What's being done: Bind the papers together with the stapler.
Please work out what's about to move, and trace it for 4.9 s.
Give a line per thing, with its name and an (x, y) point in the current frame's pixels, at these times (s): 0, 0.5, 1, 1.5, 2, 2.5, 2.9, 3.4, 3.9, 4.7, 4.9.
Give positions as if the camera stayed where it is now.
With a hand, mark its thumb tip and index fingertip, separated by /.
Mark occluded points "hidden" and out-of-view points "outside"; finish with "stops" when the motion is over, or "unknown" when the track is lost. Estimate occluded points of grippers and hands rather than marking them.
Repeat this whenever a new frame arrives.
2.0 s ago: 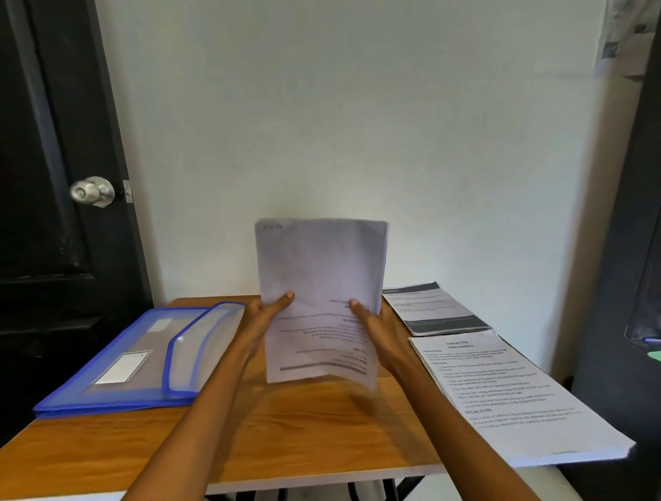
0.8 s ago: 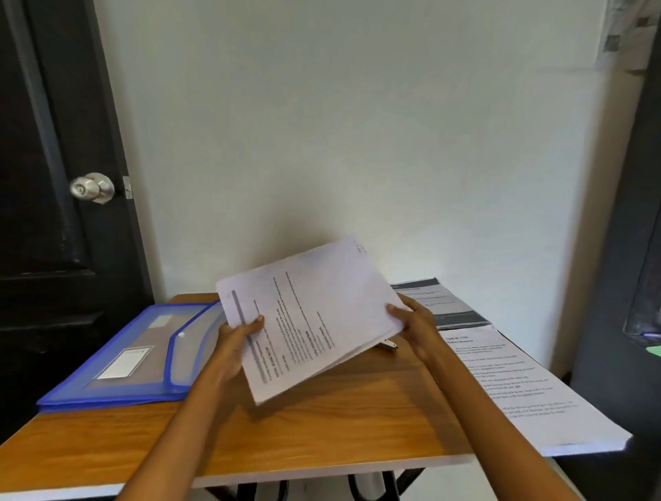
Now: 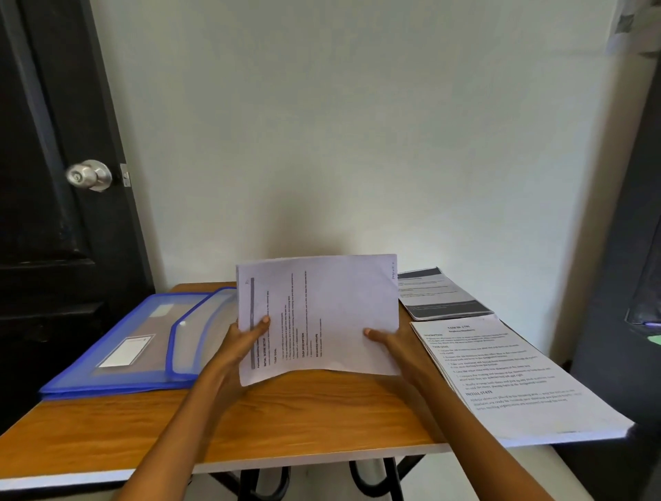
paper stack with gray header bar: (318, 316) (316, 289) (302, 298) (310, 282) (313, 291) (330, 298) (314, 301) (315, 315) (276, 297) (284, 257) (301, 257)
small white stapler: (392, 332) (392, 332) (392, 332) (392, 332) (392, 332) (392, 332) (383, 328) (373, 324) (366, 321) (308, 321) (307, 322)
left hand: (268, 317)/(268, 317) (309, 320)/(312, 315) (280, 292)/(274, 280) (285, 281)/(276, 273) (288, 298)/(278, 293) (293, 332)/(286, 329) (276, 316)/(271, 315) (268, 326)/(262, 325) (258, 325)/(255, 320) (280, 294)/(286, 292) (286, 293)/(289, 292)
right hand: (365, 329)/(378, 316) (327, 311)/(335, 299) (333, 303)/(338, 295) (336, 287)/(345, 280) (341, 302)/(345, 298) (342, 324)/(345, 323) (366, 321)/(369, 312) (368, 340)/(373, 326) (362, 338)/(371, 314) (304, 324)/(297, 323) (305, 323)/(297, 323)

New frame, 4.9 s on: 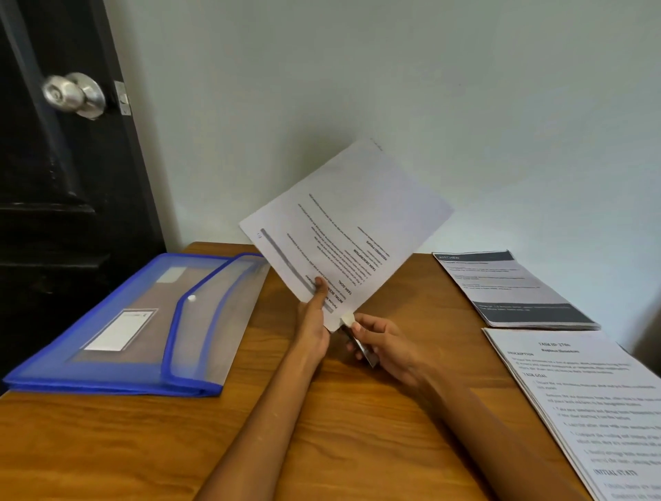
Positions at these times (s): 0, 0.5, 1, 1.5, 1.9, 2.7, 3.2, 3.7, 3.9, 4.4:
paper stack with gray header bar: (346, 229) (349, 223) (349, 224) (347, 225) (328, 233) (442, 258) (475, 245) (493, 268) (496, 286) (502, 286)
small white stapler: (358, 340) (355, 341) (357, 341) (358, 338) (391, 326) (404, 328) stops
left hand: (322, 278)/(326, 275) (326, 277)/(328, 275) (328, 279)/(332, 278) (324, 278)/(329, 276) (311, 281)/(314, 277) (395, 207)/(381, 221) (424, 271)/(419, 259) (462, 267)/(456, 269) (486, 291)/(471, 284) (483, 311)/(462, 302)
right hand: (348, 326)/(335, 321) (350, 329)/(339, 322) (348, 326)/(341, 324) (345, 325)/(339, 319) (381, 328)/(389, 303) (505, 243)/(521, 258) (560, 228)/(558, 232) (571, 285)/(578, 269) (564, 297)/(571, 281) (563, 310)/(591, 296)

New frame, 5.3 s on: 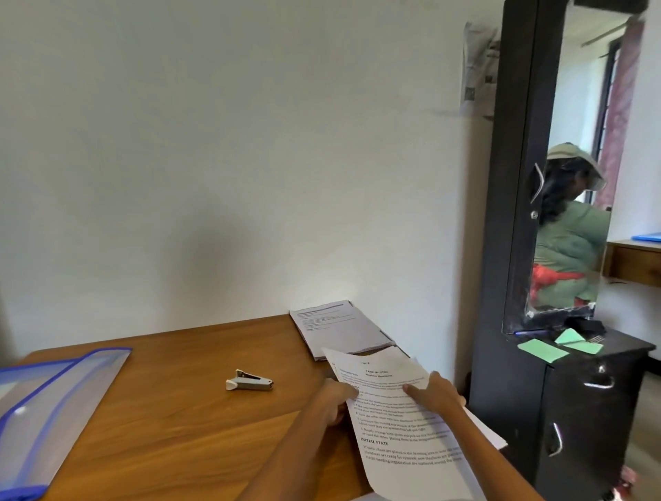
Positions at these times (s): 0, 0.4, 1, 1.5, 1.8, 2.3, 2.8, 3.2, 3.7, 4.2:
stack of printed task sheets: (405, 424) (347, 407) (196, 417) (189, 395) (188, 391) (195, 390) (202, 389) (192, 391) (186, 399) (183, 393)
small white stapler: (249, 381) (249, 381) (250, 378) (252, 375) (249, 377) (250, 363) (251, 348) stops
left hand: (358, 400)/(355, 395) (301, 371)/(305, 373) (146, 407)/(153, 403) (129, 386)/(133, 380) (131, 383)/(135, 378) (140, 382)/(145, 375) (144, 384)/(154, 377) (124, 389)/(130, 385) (116, 394)/(112, 389) (107, 394)/(101, 389)
right hand: (402, 384)/(430, 381) (387, 346)/(410, 348) (235, 390)/(242, 389) (250, 374)/(252, 367) (251, 386)/(246, 376) (252, 340)/(248, 341) (253, 362)/(247, 354) (257, 360)/(252, 354) (262, 363)/(258, 356) (256, 381)/(259, 361)

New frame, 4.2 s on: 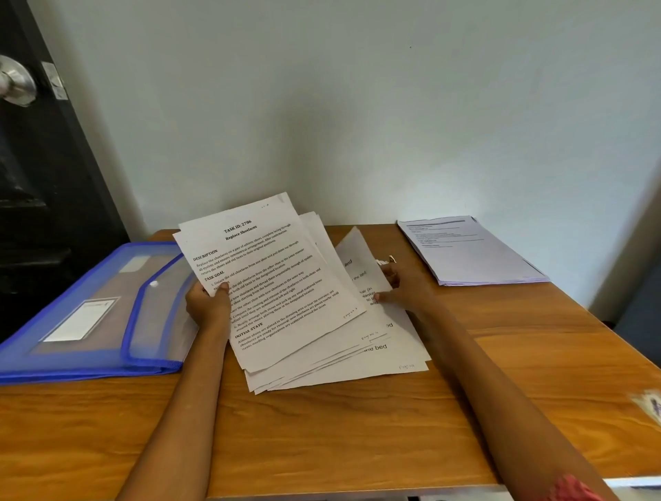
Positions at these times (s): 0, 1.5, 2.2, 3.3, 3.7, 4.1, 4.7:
stack of printed task sheets: (294, 294) (313, 314) (306, 310) (293, 279) (300, 283) (278, 295) (276, 294)
left hand: (224, 283)/(218, 277) (240, 286)/(246, 281) (243, 287)/(239, 285) (231, 263)/(238, 262) (235, 270)/(237, 267) (208, 274)/(204, 271) (209, 277)/(205, 274)
right hand: (371, 296)/(374, 275) (403, 255)/(394, 248) (378, 292)/(391, 282) (469, 234)/(469, 232) (381, 252)/(368, 254) (382, 268)/(377, 262) (365, 324)/(367, 292)

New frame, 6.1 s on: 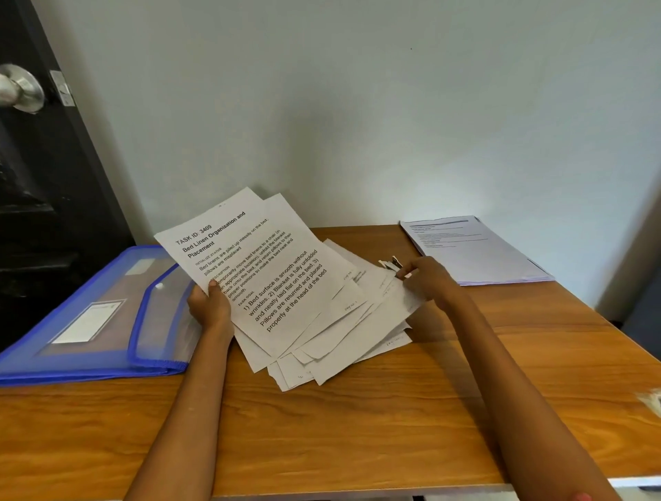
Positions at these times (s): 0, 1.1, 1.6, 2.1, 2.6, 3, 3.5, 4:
stack of printed task sheets: (277, 289) (273, 274) (273, 271) (260, 282) (261, 283) (263, 282) (265, 283) (279, 285)
left hand: (211, 282)/(210, 276) (222, 275)/(221, 265) (222, 277)/(220, 270) (197, 283)/(197, 276) (198, 284)/(197, 276) (201, 282)/(199, 275) (206, 281)/(204, 274) (218, 285)/(218, 278)
right hand: (400, 277)/(396, 276) (470, 222)/(466, 219) (387, 253)/(372, 251) (394, 252)/(387, 255) (397, 298)/(391, 292) (382, 316)/(385, 297) (380, 310)/(384, 295) (435, 223)/(424, 219)

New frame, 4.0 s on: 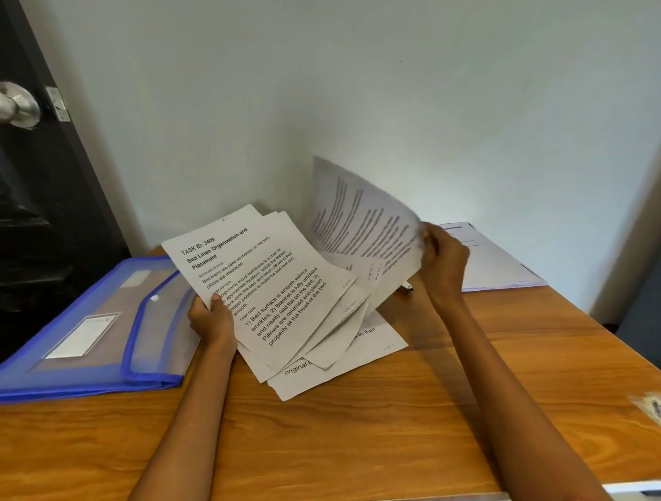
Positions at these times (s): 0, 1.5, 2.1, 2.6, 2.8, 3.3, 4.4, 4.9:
stack of printed task sheets: (274, 295) (286, 317) (251, 287) (256, 282) (261, 285) (254, 286) (255, 300) (256, 301)
left hand: (214, 296)/(213, 289) (231, 293)/(231, 294) (204, 291)/(191, 283) (212, 290)/(202, 281) (220, 289)/(210, 280) (207, 292)/(199, 287) (201, 296)/(189, 286) (204, 296)/(193, 287)
right hand: (427, 231)/(416, 227) (353, 291)/(339, 285) (407, 261)/(404, 261) (360, 276)/(353, 270) (354, 284)/(350, 278) (365, 267)/(355, 278) (401, 284)/(399, 277) (370, 335)/(376, 299)

